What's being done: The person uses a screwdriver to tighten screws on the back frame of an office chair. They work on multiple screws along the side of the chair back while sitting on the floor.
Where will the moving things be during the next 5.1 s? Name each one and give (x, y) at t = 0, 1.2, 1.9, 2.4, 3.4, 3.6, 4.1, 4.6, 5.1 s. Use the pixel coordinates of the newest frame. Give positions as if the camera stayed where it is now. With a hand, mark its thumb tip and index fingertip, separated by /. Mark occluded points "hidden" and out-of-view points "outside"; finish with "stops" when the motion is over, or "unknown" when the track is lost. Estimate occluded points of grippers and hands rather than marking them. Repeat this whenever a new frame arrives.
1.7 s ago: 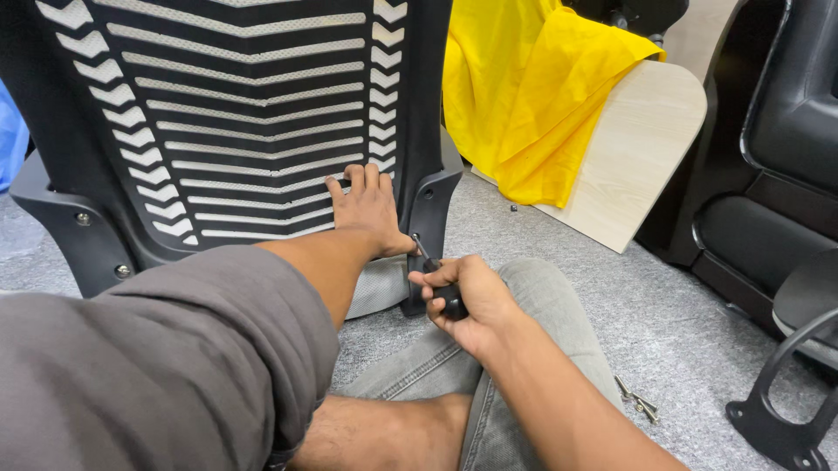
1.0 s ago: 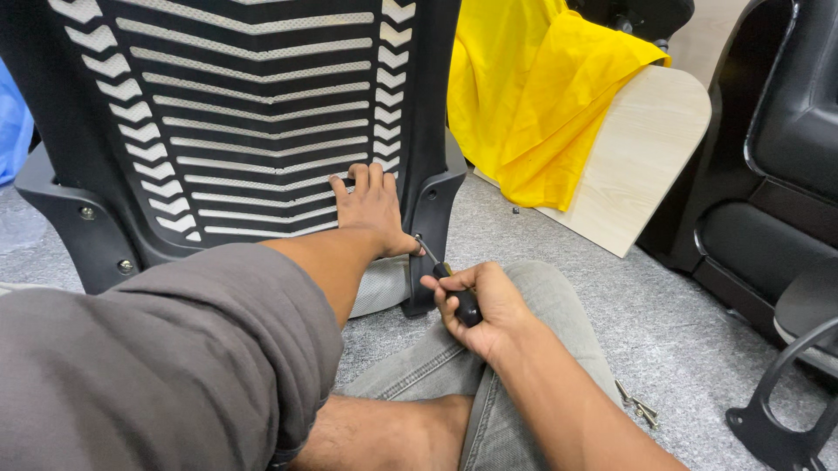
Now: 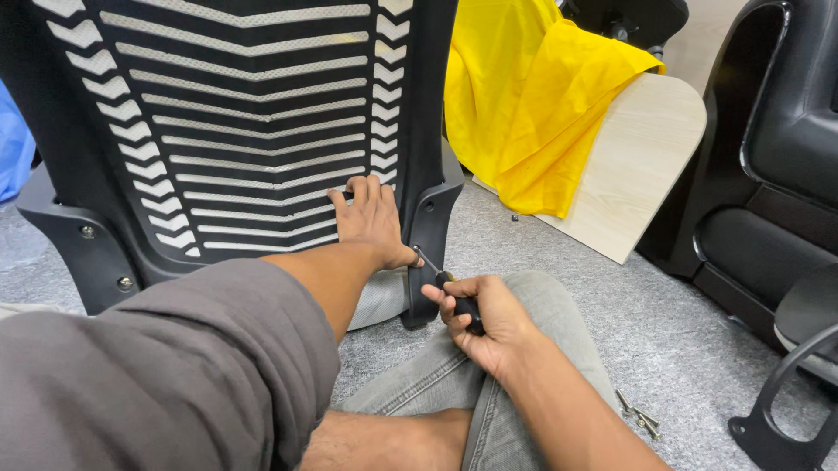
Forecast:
black-handled screwdriver: (449, 288) (441, 286) (439, 291) (438, 290) (436, 284) (431, 270) (447, 289) (439, 282) (449, 289)
right hand: (451, 289)/(444, 287) (446, 308)/(453, 282) (437, 307)/(445, 281) (430, 302)/(444, 266) (441, 313)/(438, 284) (448, 320)/(443, 287) (441, 294)/(432, 277) (439, 300)/(439, 258) (447, 289)/(438, 277)

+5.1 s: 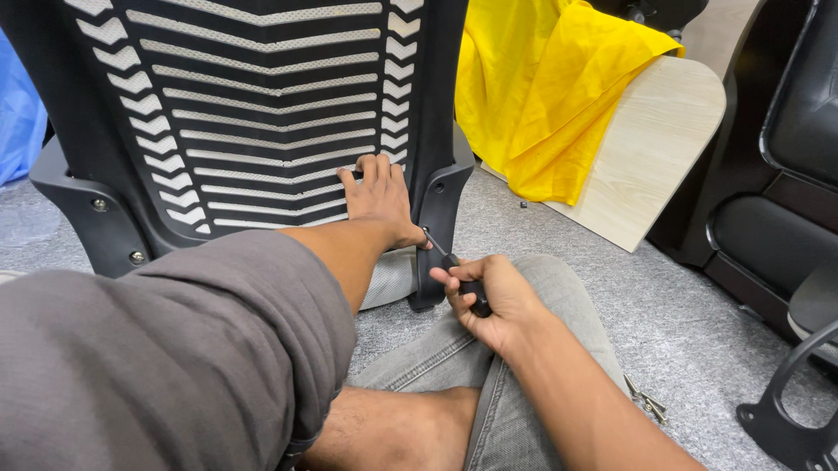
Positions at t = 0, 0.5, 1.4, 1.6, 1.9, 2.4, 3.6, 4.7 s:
black-handled screwdriver: (457, 271) (439, 262) (440, 263) (450, 271) (456, 276) (450, 265) stops
right hand: (455, 271)/(446, 260) (441, 289)/(447, 257) (437, 292)/(443, 247) (452, 280)/(450, 255) (457, 280)/(452, 275) (445, 281)/(445, 270) (453, 273)/(449, 254) (454, 265)/(448, 265)

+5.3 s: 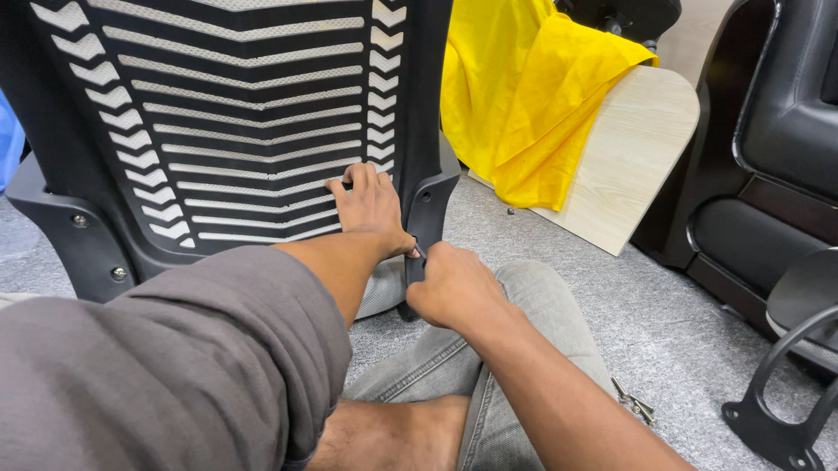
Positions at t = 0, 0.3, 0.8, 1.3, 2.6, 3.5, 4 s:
black-handled screwdriver: (423, 259) (438, 273) (421, 256) (446, 276) (444, 280) (432, 270) (436, 275)
right hand: (430, 292)/(443, 281) (431, 278)/(437, 257) (430, 312)/(432, 275) (444, 274)/(441, 273) (442, 277)/(443, 278) (425, 289)/(432, 253) (440, 273)/(435, 271)

